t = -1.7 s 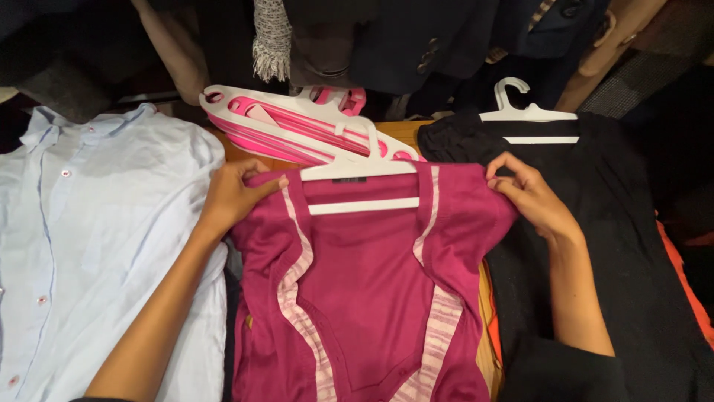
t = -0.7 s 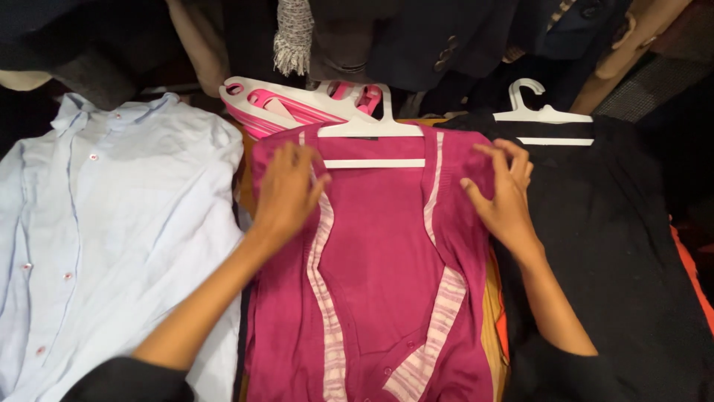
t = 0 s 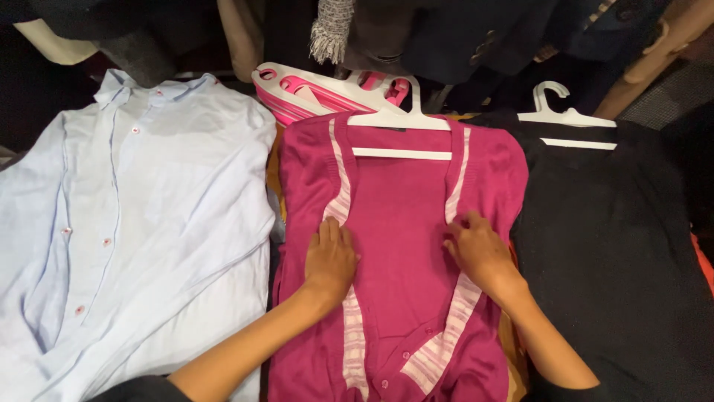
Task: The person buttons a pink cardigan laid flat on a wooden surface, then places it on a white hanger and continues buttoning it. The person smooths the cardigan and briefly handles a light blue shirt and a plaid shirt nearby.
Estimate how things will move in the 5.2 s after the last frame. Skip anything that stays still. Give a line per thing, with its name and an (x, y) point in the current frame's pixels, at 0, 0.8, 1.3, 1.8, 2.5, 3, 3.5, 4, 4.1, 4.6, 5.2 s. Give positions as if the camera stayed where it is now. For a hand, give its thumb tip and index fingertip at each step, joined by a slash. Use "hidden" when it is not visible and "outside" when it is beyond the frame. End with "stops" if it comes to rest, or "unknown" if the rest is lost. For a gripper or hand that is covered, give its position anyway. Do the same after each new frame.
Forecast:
pink cardigan with striped trim: (396, 262) (387, 244) (388, 240) stops
left hand: (359, 256)/(343, 231) (341, 229)/(343, 221) (355, 221)/(355, 223) (371, 235)/(367, 228) (381, 239)/(376, 225) (384, 245)/(382, 229) (385, 240)/(385, 230) (384, 241)/(386, 229) (385, 241)/(386, 230) (379, 240)/(380, 229) (381, 242)/(379, 226)
right hand: (445, 245)/(446, 231) (434, 212)/(423, 206) (404, 225)/(396, 221) (414, 223)/(412, 204) (392, 229)/(388, 219) (386, 237)/(388, 227) (389, 233)/(392, 230) (388, 235)/(390, 233) (389, 235)/(390, 232) (394, 230)/(392, 219) (396, 230)/(388, 219)

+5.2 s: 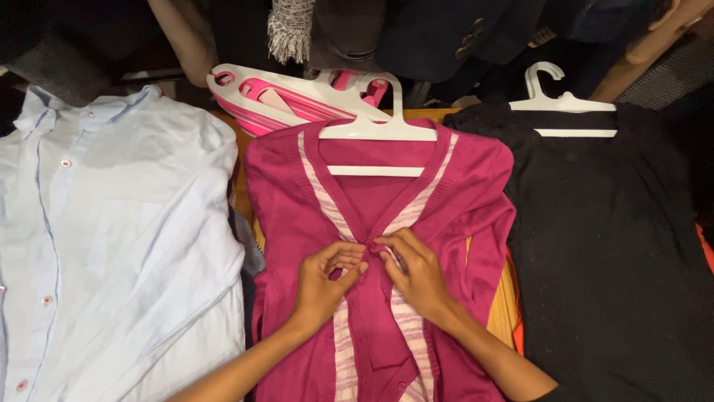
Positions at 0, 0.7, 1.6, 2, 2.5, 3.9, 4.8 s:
left hand: (366, 267)/(364, 248) (368, 267)/(364, 248) (368, 268)/(372, 256) (370, 268)/(371, 254) (373, 268)/(373, 255) (374, 272)/(375, 261) (382, 292)/(364, 277)
right hand: (381, 253)/(372, 242) (377, 257)/(371, 248) (378, 259)/(378, 261) (377, 259)/(376, 259) (375, 264)/(370, 256) (375, 261)/(375, 267) (390, 246)/(383, 241)

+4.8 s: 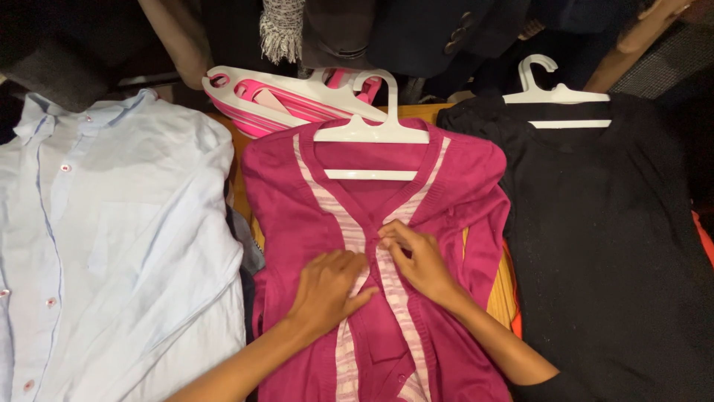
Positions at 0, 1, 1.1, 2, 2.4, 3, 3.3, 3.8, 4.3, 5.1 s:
pink cardigan with striped trim: (373, 262) (371, 268) (371, 269) (371, 268) (371, 265) (372, 267) (372, 266) (372, 271) (374, 279) (371, 283)
left hand: (378, 286)/(361, 271) (369, 278)/(351, 267) (366, 280)/(348, 271) (367, 274)/(363, 269) (364, 266)/(367, 266) (372, 276)/(368, 268) (370, 271)/(367, 269) (364, 263)/(362, 260) (366, 280)/(369, 269) (374, 370)/(389, 333)
right hand: (385, 241)/(379, 236) (376, 276)/(378, 271) (377, 278)/(379, 274) (377, 271)/(373, 260) (373, 268)/(369, 260) (377, 269)/(373, 260) (373, 272)/(377, 261) (371, 262)/(368, 254) (373, 273)/(366, 254) (392, 340)/(382, 327)

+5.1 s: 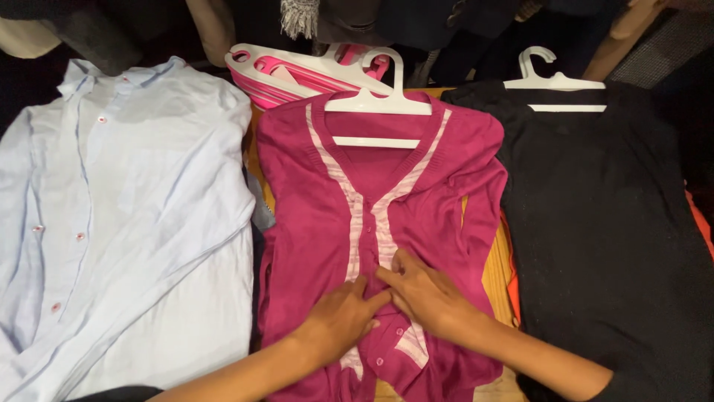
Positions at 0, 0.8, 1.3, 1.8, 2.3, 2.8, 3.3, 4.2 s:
pink cardigan with striped trim: (375, 242) (373, 231) stops
left hand: (375, 325)/(390, 291) (373, 264)/(364, 262) (378, 259)/(374, 256) (381, 260)/(379, 257) (376, 257)/(375, 256) (380, 259)/(380, 252) (382, 265)/(380, 256) (384, 264)/(380, 257)
right hand: (393, 294)/(383, 281) (392, 250)/(385, 249) (388, 257)/(387, 252) (385, 259)/(387, 256) (385, 260)/(384, 253) (386, 258)/(384, 256) (385, 262)/(382, 247) (388, 259)/(385, 255)

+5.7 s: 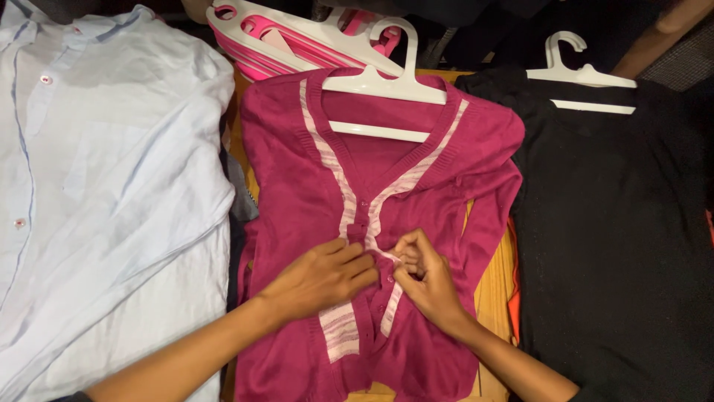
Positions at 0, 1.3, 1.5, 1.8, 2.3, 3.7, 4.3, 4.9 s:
left hand: (373, 273)/(368, 277) (373, 276)/(371, 267) (367, 274)/(370, 265) (368, 273)/(376, 264) (373, 274)/(369, 272) (374, 271)/(367, 274) (379, 277)/(367, 277) (375, 273)/(372, 270)
right hand: (400, 268)/(400, 253) (377, 270)/(374, 259) (377, 272)/(372, 262) (378, 271)/(374, 261) (377, 274)/(376, 264) (388, 264)/(391, 247) (379, 273)/(386, 252) (385, 270)/(392, 257)

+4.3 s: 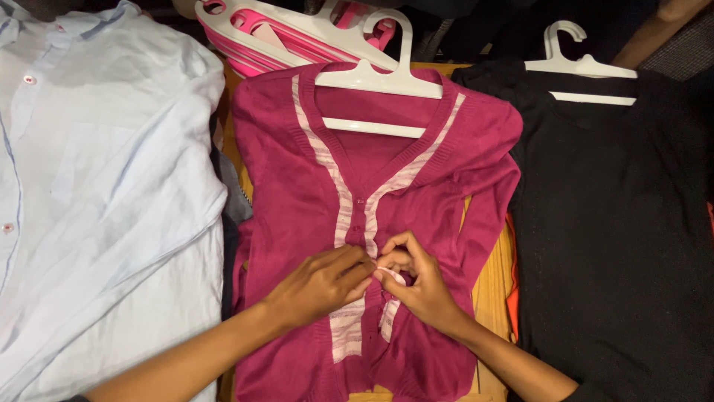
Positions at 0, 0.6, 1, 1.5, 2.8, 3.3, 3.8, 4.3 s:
right hand: (376, 272)/(383, 250) (382, 269)/(389, 255) (386, 265)/(374, 248) (386, 262)/(376, 238) (381, 274)/(380, 264) stops

